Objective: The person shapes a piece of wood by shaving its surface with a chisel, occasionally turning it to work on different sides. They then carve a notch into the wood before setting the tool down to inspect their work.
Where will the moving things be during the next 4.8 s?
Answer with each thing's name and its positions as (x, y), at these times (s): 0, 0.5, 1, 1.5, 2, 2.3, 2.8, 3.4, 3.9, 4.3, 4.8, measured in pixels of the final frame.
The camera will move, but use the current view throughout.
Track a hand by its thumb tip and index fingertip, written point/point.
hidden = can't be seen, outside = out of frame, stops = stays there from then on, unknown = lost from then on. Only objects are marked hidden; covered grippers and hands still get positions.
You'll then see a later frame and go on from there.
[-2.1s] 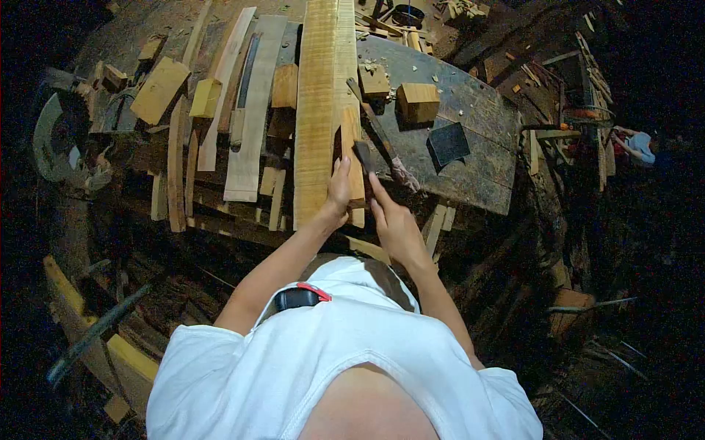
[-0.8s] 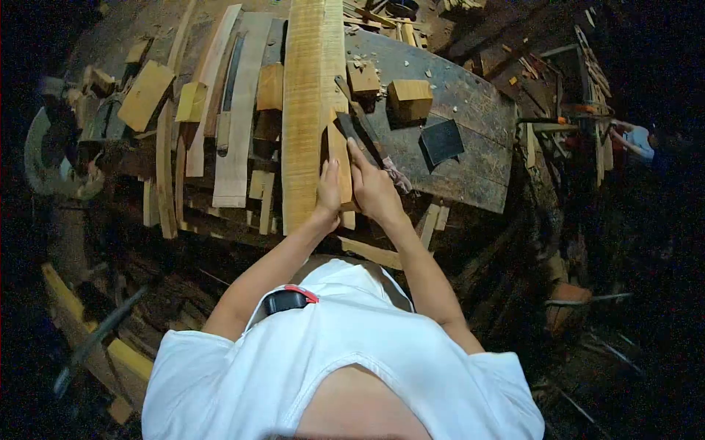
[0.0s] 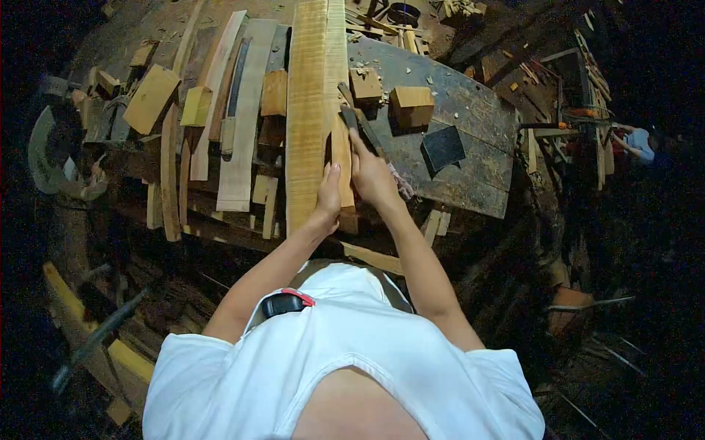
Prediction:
wide dark-bladed chisel: (351, 125) (354, 136) (353, 144) (354, 133) (353, 121) (351, 129) (354, 141) (356, 126) (353, 145) (351, 142) (355, 126)
left hand: (334, 165)/(339, 163) (338, 165)/(352, 164) (334, 163)/(347, 161) (331, 164)/(346, 164) (331, 164)/(336, 163) (334, 160)/(353, 165) (332, 162)/(348, 162) (338, 162)/(351, 165) (332, 164)/(344, 163) (328, 167)/(344, 171) (329, 162)/(349, 166)
right hand: (355, 155)/(357, 133) (361, 168)/(360, 145) (360, 178)/(358, 154) (360, 165)/(361, 140) (358, 148)/(358, 126) (358, 157)/(355, 134) (361, 174)/(358, 152) (358, 151)/(359, 127) (358, 182)/(357, 152) (354, 177)/(354, 149) (351, 155)/(355, 128)

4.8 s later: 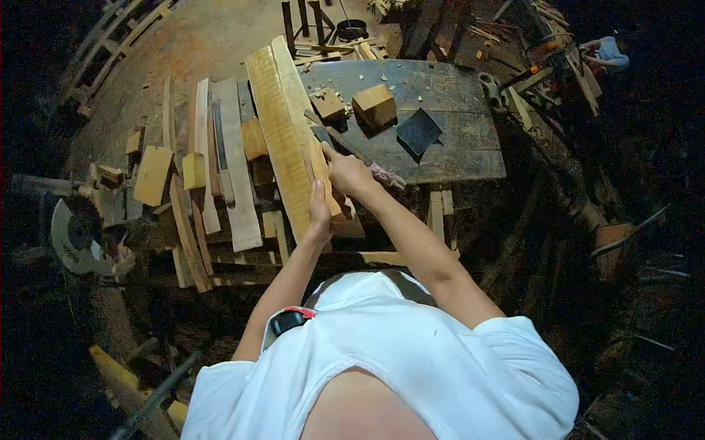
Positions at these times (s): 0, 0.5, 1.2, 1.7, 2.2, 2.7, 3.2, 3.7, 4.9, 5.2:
wide dark-bladed chisel: (324, 140) (323, 149) (326, 145) (325, 154) (326, 138) (322, 146) (324, 150) (331, 172) (325, 141) (331, 165)
right hand: (329, 166)/(326, 142) (335, 176)/(327, 150) (335, 173)/(326, 144) (337, 183)/(331, 159) (332, 163)/(328, 138) (331, 168)/(325, 149) (334, 173)/(330, 156) (348, 200)/(342, 177) (335, 166)/(331, 147) (345, 193)/(339, 174)

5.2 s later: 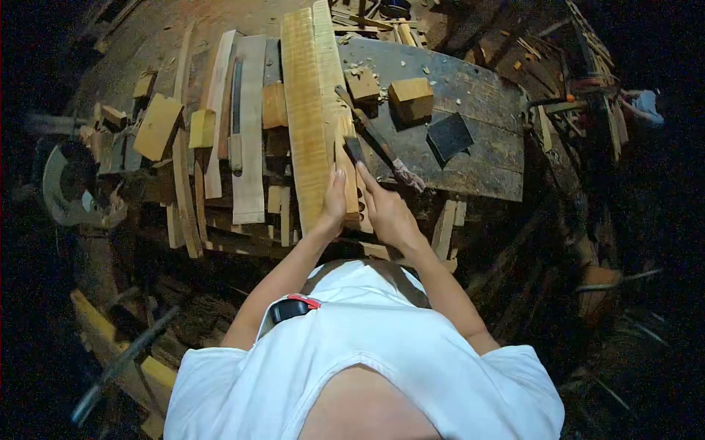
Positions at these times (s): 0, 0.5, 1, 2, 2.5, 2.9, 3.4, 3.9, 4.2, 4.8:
short pale wood piece: (346, 167) (348, 165) (348, 160) (353, 163) (352, 164) (352, 164) (347, 155) (346, 155) (348, 167) (353, 194)
wide dark-bladed chisel: (358, 157) (362, 175) (367, 202) (367, 176) (370, 193) (364, 183) (361, 200) (361, 203) (362, 155) (417, 166)
left hand: (341, 169)/(348, 161) (337, 167)/(354, 171) (339, 166)/(359, 174) (344, 163)/(360, 163) (343, 165)/(354, 163) (344, 165)/(359, 166) (330, 151)/(345, 150) (332, 159)/(347, 160) (336, 163)/(358, 170) (288, 160)/(347, 182)
right hand: (368, 193)/(364, 169) (373, 211)/(370, 181) (382, 242)/(376, 207) (382, 214)/(377, 184) (385, 233)/(380, 203) (380, 217)/(376, 187) (377, 240)/(370, 206) (376, 244)/(367, 210) (367, 182)/(367, 158) (413, 182)/(409, 171)

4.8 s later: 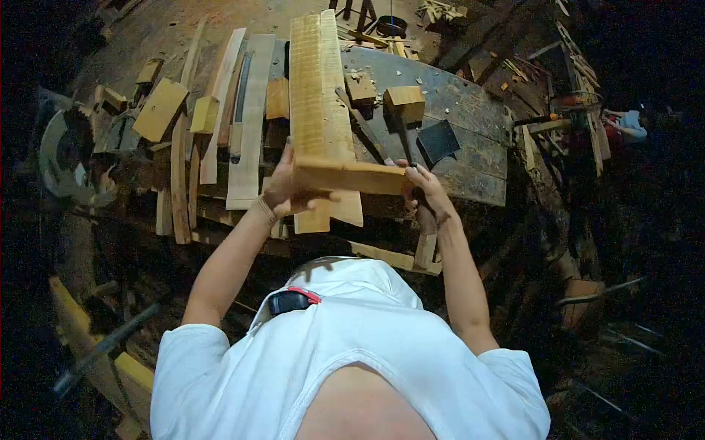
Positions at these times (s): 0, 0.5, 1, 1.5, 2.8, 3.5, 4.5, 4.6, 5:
short pale wood piece: (350, 178) (346, 156) (340, 163) stops
wide dark-bladed chisel: (410, 157) (383, 168) (355, 166) (352, 149) (352, 145) (352, 135) (351, 141) (352, 162) (349, 167)
left hand: (294, 139)/(345, 167) (337, 152)/(362, 163) (333, 163)/(336, 155) (332, 161)/(338, 157) (333, 158)/(337, 149) (334, 161)/(335, 152) (333, 157)/(336, 148) (332, 158)/(337, 152) (326, 159)/(332, 153)
right hand: (406, 169)/(401, 164) (369, 186)/(376, 175) (364, 195)/(365, 174) (358, 173)/(359, 152) (357, 176)/(360, 155) (358, 162)/(359, 142) (358, 169)/(356, 148) (361, 191)/(359, 166) (357, 194)/(356, 168)

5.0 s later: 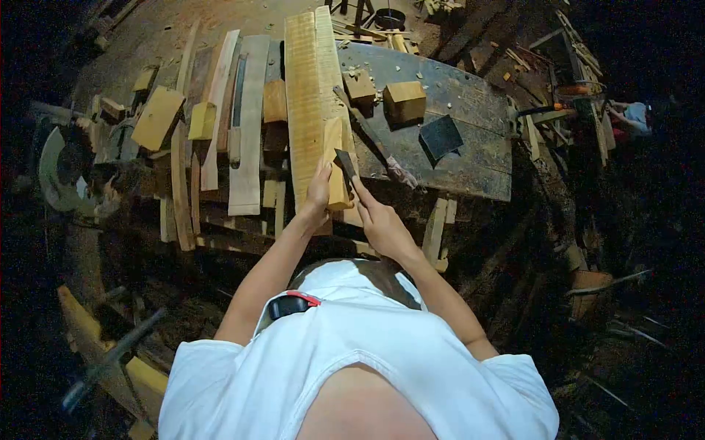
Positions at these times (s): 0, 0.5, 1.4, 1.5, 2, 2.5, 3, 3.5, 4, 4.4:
wide dark-bladed chisel: (349, 170) (351, 161) (352, 139) (352, 138) (350, 160) (349, 149) (349, 146) stops
right hand: (359, 199)/(356, 171) (360, 192)/(358, 163) (358, 169)/(359, 144) (358, 168)/(359, 143) (358, 195)/(357, 166) (358, 183)/(357, 157) (358, 176)/(357, 150) (358, 173)/(358, 148) (361, 179)/(359, 154) (356, 169)/(357, 146)

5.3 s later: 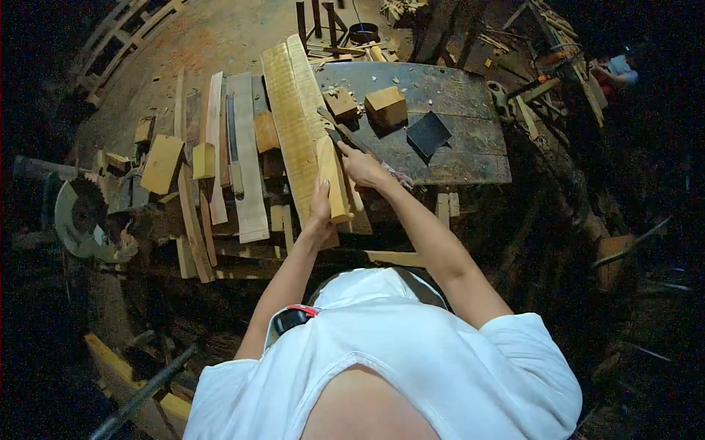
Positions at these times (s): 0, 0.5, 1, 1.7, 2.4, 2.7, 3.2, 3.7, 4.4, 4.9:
wide dark-bladed chisel: (338, 141) (341, 179) (335, 153) (334, 160) (334, 141) (339, 148) (345, 155) (344, 164) stops
left hand: (325, 178)/(334, 173) (318, 178)/(336, 177) (321, 179)/(333, 176) (319, 180)/(327, 175) (322, 178)/(332, 176) (324, 172)/(343, 177) (330, 173)/(345, 182) (328, 176)/(345, 188) (332, 175)/(338, 175) (331, 177)/(339, 178)
right hand: (346, 158)/(342, 141) (353, 204)/(348, 184) (347, 175)/(341, 159) (344, 182)/(339, 160) (342, 163)/(338, 142) (346, 169)/(341, 145) (354, 178)/(349, 157) (356, 192)/(351, 169) (358, 185)/(351, 164) (359, 185)/(353, 169)

